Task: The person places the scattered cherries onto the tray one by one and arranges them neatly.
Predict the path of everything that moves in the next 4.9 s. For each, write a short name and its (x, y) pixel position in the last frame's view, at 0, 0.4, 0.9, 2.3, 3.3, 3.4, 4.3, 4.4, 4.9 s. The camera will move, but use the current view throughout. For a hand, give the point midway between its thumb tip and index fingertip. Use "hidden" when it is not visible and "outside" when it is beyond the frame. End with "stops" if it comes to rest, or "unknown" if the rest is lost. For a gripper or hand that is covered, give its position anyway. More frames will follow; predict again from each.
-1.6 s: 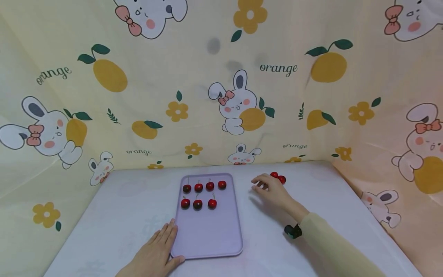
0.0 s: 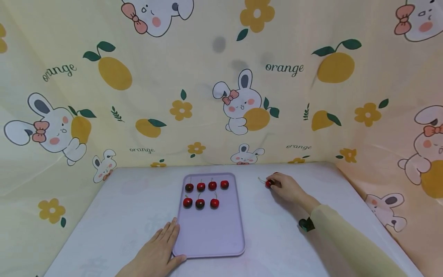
red cherry: (269, 184) (268, 184) (267, 184) (242, 192) (227, 200) stops
right hand: (273, 182) (272, 184) (270, 184) (243, 193) (229, 202) (229, 202) (228, 202) (228, 202) (235, 193)

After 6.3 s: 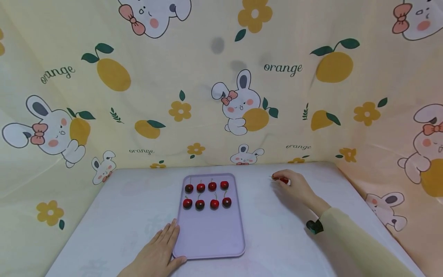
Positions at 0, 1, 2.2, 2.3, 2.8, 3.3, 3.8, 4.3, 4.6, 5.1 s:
red cherry: (284, 180) (284, 181) (275, 183) (272, 183) (260, 185) (245, 188) (231, 195) (216, 203) (204, 207) (192, 218)
right hand: (279, 179) (284, 181) (278, 183) (275, 183) (261, 186) (246, 190) (234, 196) (218, 204) (208, 208) (195, 219)

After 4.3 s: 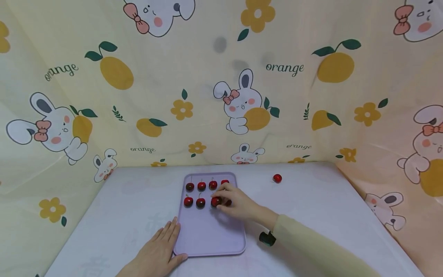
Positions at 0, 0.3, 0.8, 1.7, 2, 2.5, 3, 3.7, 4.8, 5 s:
red cherry: (217, 201) (206, 205) (193, 216) (188, 223) stops
right hand: (219, 202) (209, 206) (196, 217) (190, 224) (189, 224) (188, 224) (193, 216) (226, 190) (272, 178) (277, 176)

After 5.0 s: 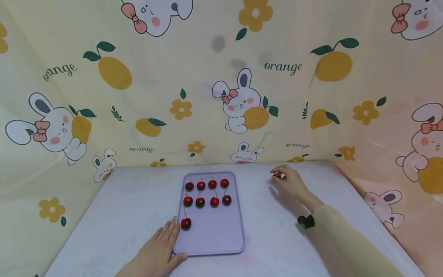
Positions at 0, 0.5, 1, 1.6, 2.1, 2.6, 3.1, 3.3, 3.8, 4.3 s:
red cherry: (277, 176) (277, 176) (276, 178) (275, 180) (268, 180) (252, 184) (234, 189) (226, 192) (212, 201) (204, 212)
right hand: (276, 175) (279, 174) (280, 177) (279, 180) (270, 180) (255, 184) (236, 191) (228, 194) (215, 203) (207, 213)

